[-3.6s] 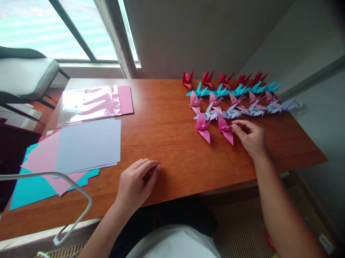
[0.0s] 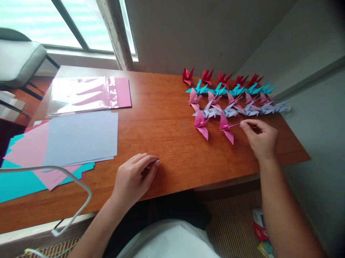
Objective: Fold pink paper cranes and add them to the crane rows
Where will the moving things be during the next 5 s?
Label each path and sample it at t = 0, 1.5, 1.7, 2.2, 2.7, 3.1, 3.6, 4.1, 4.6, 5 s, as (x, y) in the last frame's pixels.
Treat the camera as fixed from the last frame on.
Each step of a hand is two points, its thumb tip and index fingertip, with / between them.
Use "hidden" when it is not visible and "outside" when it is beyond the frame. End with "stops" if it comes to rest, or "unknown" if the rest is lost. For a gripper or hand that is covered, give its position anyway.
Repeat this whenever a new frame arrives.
right hand: (242, 124)/(242, 123) (239, 123)/(238, 122) (239, 123)/(239, 122) (235, 125)/(235, 123) (230, 127)/(230, 123) (229, 126)/(228, 123) (231, 131)/(230, 130) stops

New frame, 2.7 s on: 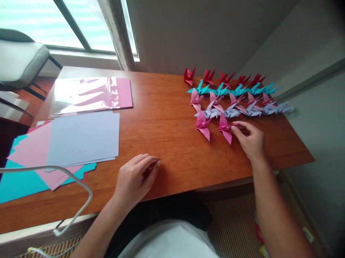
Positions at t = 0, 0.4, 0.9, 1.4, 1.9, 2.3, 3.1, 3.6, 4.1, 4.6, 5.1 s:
right hand: (232, 127)/(232, 124) (231, 127)/(230, 124) (233, 131)/(232, 130) (231, 133)/(231, 131) (230, 134)/(230, 130) (230, 132)/(230, 130) (232, 128)/(232, 125) (231, 128)/(230, 125) (233, 127)/(233, 123) (232, 143)/(229, 145) (226, 145)/(225, 150)

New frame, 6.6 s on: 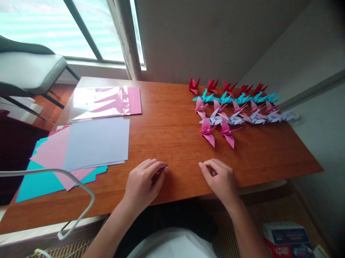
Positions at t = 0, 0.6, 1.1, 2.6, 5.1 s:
bright pink square paper sheet: (120, 101) (120, 101) (118, 101) (138, 105) (156, 134)
left hand: (165, 169)/(167, 171) (164, 168)/(166, 173) (143, 116)/(139, 112) (153, 120)/(156, 123) outside/(218, 252)
right hand: (201, 164)/(205, 173) (182, 157)/(189, 165) (181, 156)/(187, 164) (182, 155)/(187, 164) (165, 247)/(127, 253)

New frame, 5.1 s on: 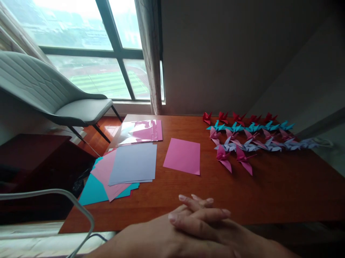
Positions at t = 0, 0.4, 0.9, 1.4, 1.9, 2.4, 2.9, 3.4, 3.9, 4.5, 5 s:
bright pink square paper sheet: (183, 156) (183, 156) (183, 156) (183, 156) (183, 156) (183, 156) (182, 156) (183, 162) stops
left hand: outside/(243, 251) (193, 224)/(222, 222) outside/(221, 204) outside/(215, 196) outside/(209, 190) (186, 185)/(182, 158) (179, 174)/(184, 166) (185, 183)/(187, 172) (179, 171)/(184, 167) (186, 179)/(187, 170) (183, 177)/(187, 177)
right hand: (196, 256)/(175, 236) (187, 220)/(174, 211) outside/(172, 220) outside/(171, 208) outside/(176, 205) (196, 178)/(195, 157) (194, 181)/(188, 169) (196, 183)/(191, 172) (195, 189)/(190, 180) (196, 185)/(191, 185) (194, 170)/(193, 174)

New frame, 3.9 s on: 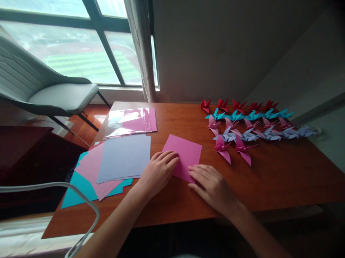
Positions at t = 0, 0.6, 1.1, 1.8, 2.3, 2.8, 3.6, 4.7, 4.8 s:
bright pink square paper sheet: (181, 156) (181, 156) (181, 158) (181, 162) (182, 164) (182, 164) (182, 163) (183, 172) (183, 174)
left hand: (175, 165)/(181, 160) (182, 173)/(184, 164) (179, 172)/(184, 171) (180, 171)/(179, 174) (179, 175)/(179, 178) (179, 175)/(179, 178) (178, 174)/(178, 178) (175, 166)/(178, 168) (176, 168)/(179, 170)
right hand: (192, 183)/(187, 174) (193, 179)/(188, 179) (192, 166)/(190, 169) (198, 164)/(194, 162) (186, 151)/(184, 143) (182, 153)/(183, 147) (185, 155)/(184, 151) (192, 159)/(188, 164) (191, 161)/(189, 162)

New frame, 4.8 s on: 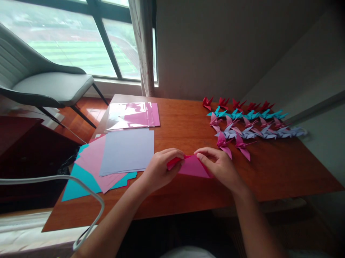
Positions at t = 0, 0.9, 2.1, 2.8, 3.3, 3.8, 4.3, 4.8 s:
bright pink square paper sheet: (190, 166) (191, 165) (188, 173) (187, 174) (187, 174) (188, 174) (188, 176) (190, 169)
right hand: (196, 154)/(194, 156) (197, 154)/(195, 153) (195, 161)/(191, 162) (193, 161)/(192, 164) (193, 161)/(192, 164) (193, 160)/(192, 163) (193, 161)/(192, 165) (194, 155)/(193, 158)

